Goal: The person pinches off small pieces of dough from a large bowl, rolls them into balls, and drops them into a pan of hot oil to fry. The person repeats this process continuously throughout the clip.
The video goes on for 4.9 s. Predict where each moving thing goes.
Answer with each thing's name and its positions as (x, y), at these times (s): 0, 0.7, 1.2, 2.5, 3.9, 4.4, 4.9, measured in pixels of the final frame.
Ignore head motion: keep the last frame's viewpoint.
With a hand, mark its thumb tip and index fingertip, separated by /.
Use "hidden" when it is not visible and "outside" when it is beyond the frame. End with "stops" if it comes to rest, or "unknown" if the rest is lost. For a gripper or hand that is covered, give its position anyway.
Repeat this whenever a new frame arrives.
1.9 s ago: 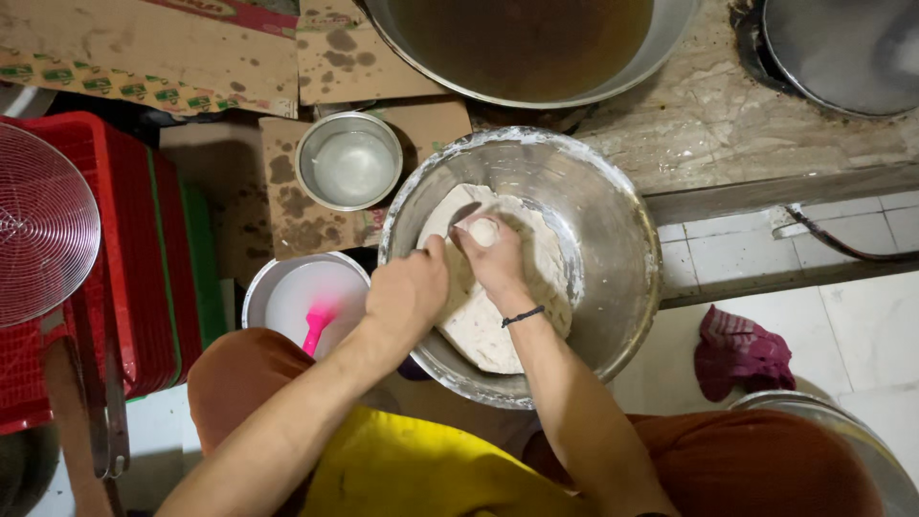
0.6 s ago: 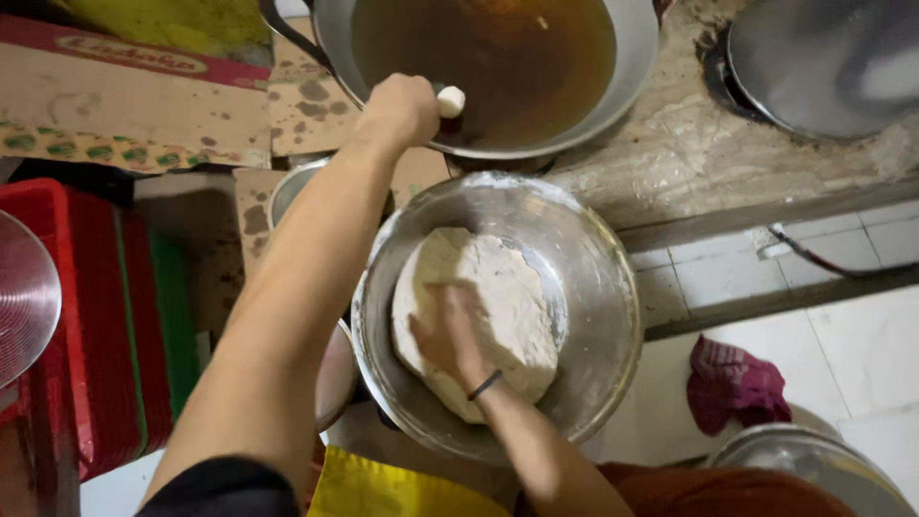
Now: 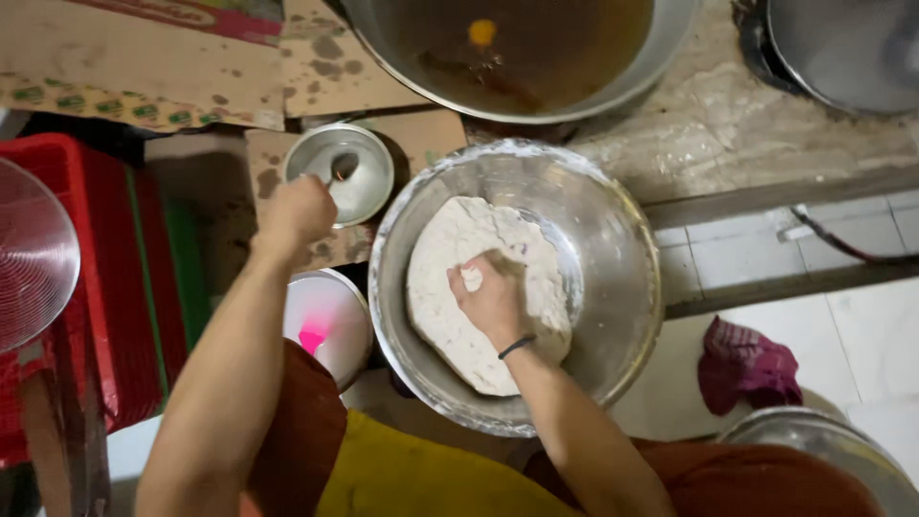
metal spoon: (339, 171) (342, 199) (344, 182) (468, 242) (346, 196) (350, 204) (349, 195)
small dough ball: (471, 279) (479, 255) (479, 258) (499, 226) (497, 17) (497, 17) hidden
small dough ball: hidden hidden hidden hidden (487, 277) (496, 257) (492, 256)
left hand: (321, 195)/(315, 204) (336, 217)/(326, 220) (326, 210)/(319, 219) (437, 253)/(449, 268) (345, 214)/(334, 217) (343, 213)/(335, 216) (333, 218)/(323, 224)
right hand: (450, 261)/(464, 260) (441, 256)/(462, 239) (446, 245)/(451, 241) (465, 246)/(475, 251) (490, 251)/(485, 252) (460, 258)/(482, 229) (461, 242)/(467, 238)

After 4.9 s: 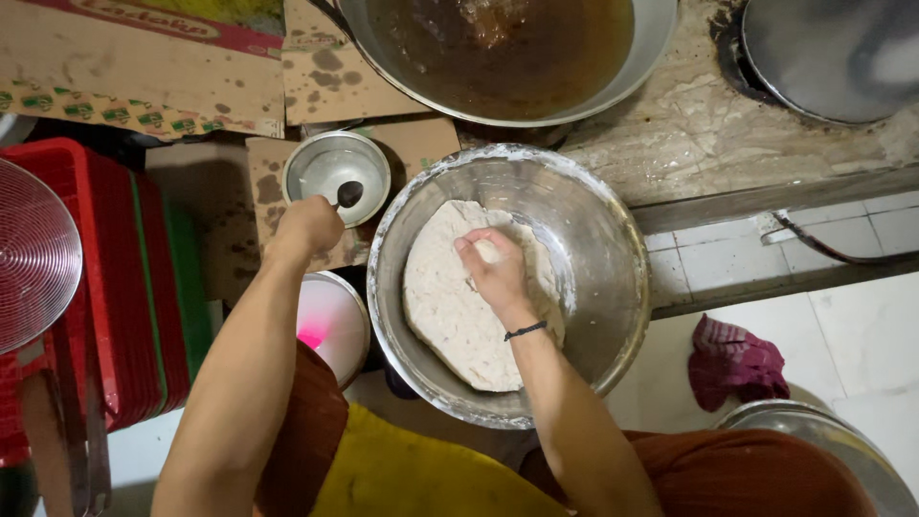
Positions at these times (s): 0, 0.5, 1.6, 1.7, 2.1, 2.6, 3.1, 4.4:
metal spoon: (346, 197) (454, 222) (448, 78) (446, 62) (405, 63) (340, 198) (347, 199) (460, 220)
small dough ball: (485, 250) (482, 247) (469, 60) (461, 52) (470, 37) (470, 37) (470, 37) hidden
small dough ball: hidden hidden hidden hidden hidden (480, 268) (483, 253) (485, 245)
left hand: (330, 218)/(321, 225) (425, 269)/(425, 256) (415, 88)/(423, 91) (442, 70)/(429, 82) (360, 109)/(368, 110) (340, 216)/(329, 219) (349, 215)/(335, 214) (429, 256)/(428, 252)
right hand: (455, 239)/(461, 235) (459, 237)/(465, 225) (473, 252)/(462, 258) (463, 253)/(454, 249) (500, 265)/(523, 248) (497, 232)/(475, 251) (447, 256)/(465, 243) (454, 250)/(464, 228)

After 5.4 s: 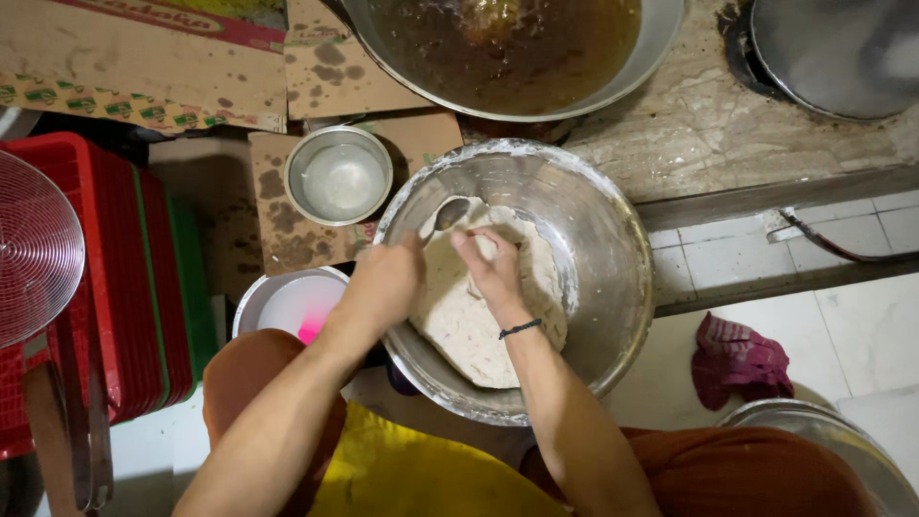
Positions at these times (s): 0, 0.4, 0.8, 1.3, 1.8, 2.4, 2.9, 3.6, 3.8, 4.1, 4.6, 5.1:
metal spoon: (447, 218) (461, 244) (458, 255) (441, 48) (382, 92) (345, 202) (345, 204) (450, 207) (462, 234) (457, 249) (448, 101) (433, 63)
small dough ball: (484, 246) (482, 243) (483, 243) (448, 37) (476, 39) (476, 39) hidden hidden hidden hidden hidden hidden
small dough ball: hidden hidden hidden hidden hidden (484, 250) (483, 244) (480, 240) (483, 237) (478, 242) (473, 85) (475, 46)
left hand: (415, 262)/(415, 257) (436, 279)/(435, 273) (431, 256)/(432, 274) (435, 56)/(425, 67) (360, 140)/(352, 145) (337, 216)/(331, 219) (343, 218)/(328, 218) (415, 253)/(419, 245) (436, 267)/(433, 266) (437, 263)/(433, 270) (431, 117)/(433, 136) (409, 103)/(407, 98)
right hand: (445, 240)/(459, 233) (462, 250)/(465, 246) (463, 252)/(478, 245) (479, 261)/(471, 249) (431, 283)/(454, 261) (461, 244)/(469, 238) (452, 236)/(462, 233) (448, 238)/(457, 222) (459, 241)/(469, 241) (453, 254)/(464, 244) (480, 230)/(485, 234) (434, 282)/(454, 266)

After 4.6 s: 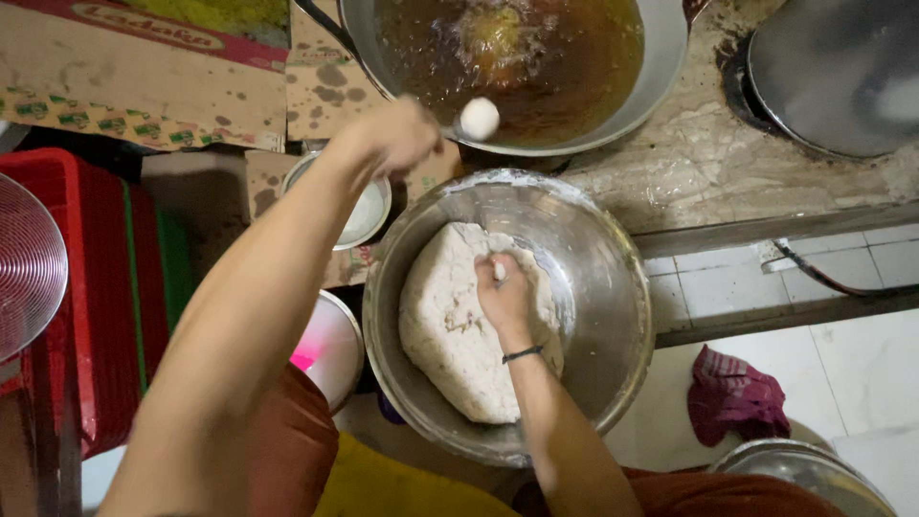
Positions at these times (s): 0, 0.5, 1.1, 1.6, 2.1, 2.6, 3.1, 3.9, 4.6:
metal spoon: (454, 132) (440, 95) (338, 215) (346, 220) (350, 209) (464, 264) (467, 281) (465, 77) (337, 213)
small dough ball: (480, 118) (481, 78) (481, 78) (481, 78) hidden hidden hidden hidden hidden
small dough ball: hidden hidden (471, 313) (481, 277) (479, 279) (484, 275) (491, 274) (505, 92) (505, 92)
left hand: (436, 148)/(437, 166) (415, 133)/(412, 127) (335, 233)/(323, 236) (349, 240)/(329, 233) (331, 231)/(328, 235) (433, 301)/(432, 296) (437, 291)/(441, 305) (426, 113)/(438, 114) (338, 228)/(327, 229)
right hand: (481, 258)/(486, 262) (433, 309)/(453, 293) (460, 276)/(462, 278) (453, 268)/(466, 251) (448, 275)/(458, 270) (456, 274)/(465, 271) (464, 281)/(480, 271) (489, 302)/(514, 288) (465, 269)/(473, 264)

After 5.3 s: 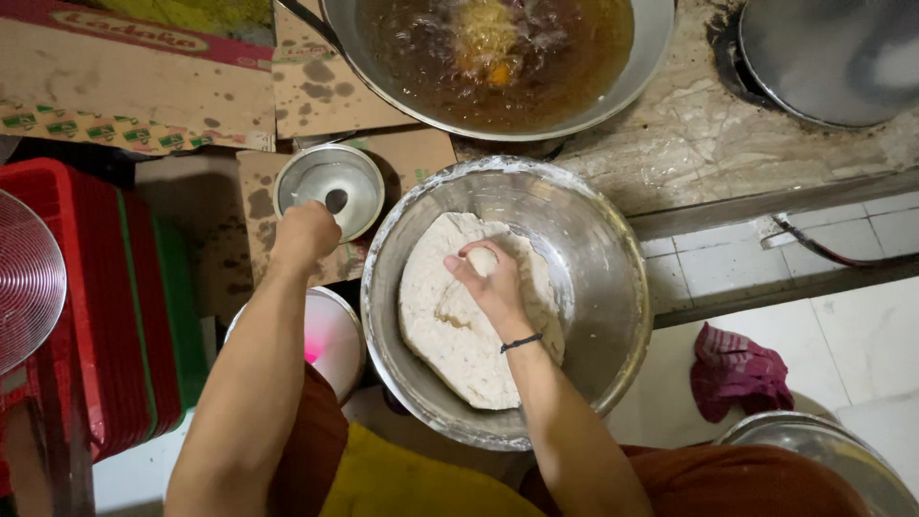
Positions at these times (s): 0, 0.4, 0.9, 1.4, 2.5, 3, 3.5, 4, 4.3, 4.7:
metal spoon: (333, 203) (463, 241) (459, 271) (463, 85) (337, 212) (336, 212) (357, 184) (456, 255) (454, 267) (459, 119)
small dough ball: (481, 261) (487, 254) (482, 260) (474, 77) hidden hidden hidden hidden hidden hidden
small dough ball: hidden hidden hidden hidden (485, 264) (478, 260) (477, 258) (475, 255) (475, 259) (486, 105)
left hand: (321, 226)/(316, 227) (432, 280)/(430, 269) (428, 284)/(430, 288) (471, 91)/(451, 92) (337, 227)/(324, 229) (329, 224)/(320, 228) (339, 219)/(336, 217) (432, 287)/(431, 285) (432, 280)/(431, 281) (424, 126)/(423, 156)
right hand: (443, 256)/(460, 249) (462, 255)/(472, 258) (455, 273)/(471, 264) (450, 272)/(472, 248) (455, 259)/(468, 253) (447, 260)/(456, 255) (442, 259)/(459, 249) (445, 262)/(461, 261) (447, 268)/(465, 260) (462, 241)/(464, 253)

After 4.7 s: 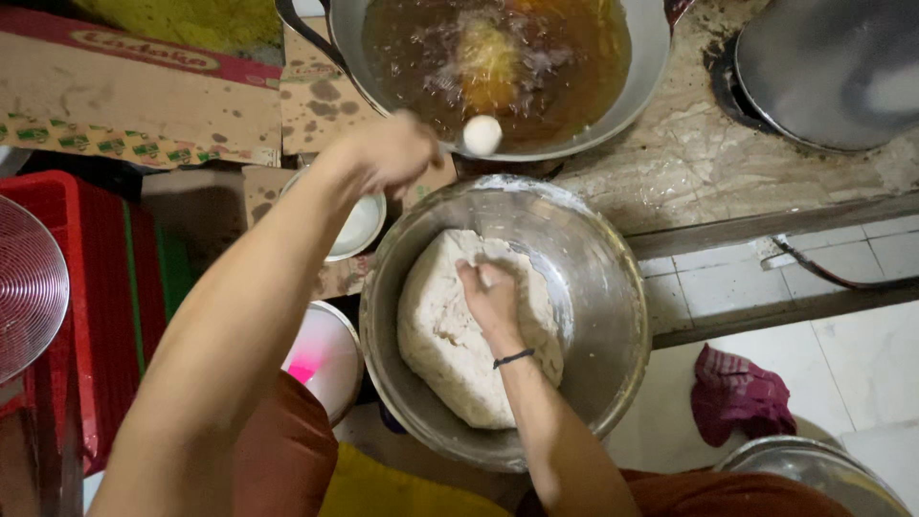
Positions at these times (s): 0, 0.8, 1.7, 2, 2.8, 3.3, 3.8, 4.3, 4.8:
metal spoon: (457, 146) (337, 170) (341, 234) (337, 228) (458, 254) (460, 286) (459, 103) (393, 135) (335, 226)
small dough ball: (482, 134) (485, 104) hidden hidden hidden hidden hidden hidden hidden
small dough ball: hidden hidden (486, 280) (485, 278) (483, 273) (484, 276) (473, 95) (469, 112) (469, 112)
left hand: (422, 153)/(421, 181) (311, 214)/(313, 213) (336, 246)/(323, 251) (334, 249)/(319, 252) (428, 293)/(425, 285) (439, 296)/(439, 308) (452, 105)/(440, 115) (363, 175)/(364, 172) (334, 246)/(322, 251)
right hand: (459, 263)/(461, 275) (429, 329)/(451, 313) (452, 276)/(471, 269) (454, 271)/(467, 263) (456, 272)/(465, 267) (461, 289)/(476, 280) (480, 281)/(492, 285) (475, 311)/(499, 295) (466, 269)/(473, 261)

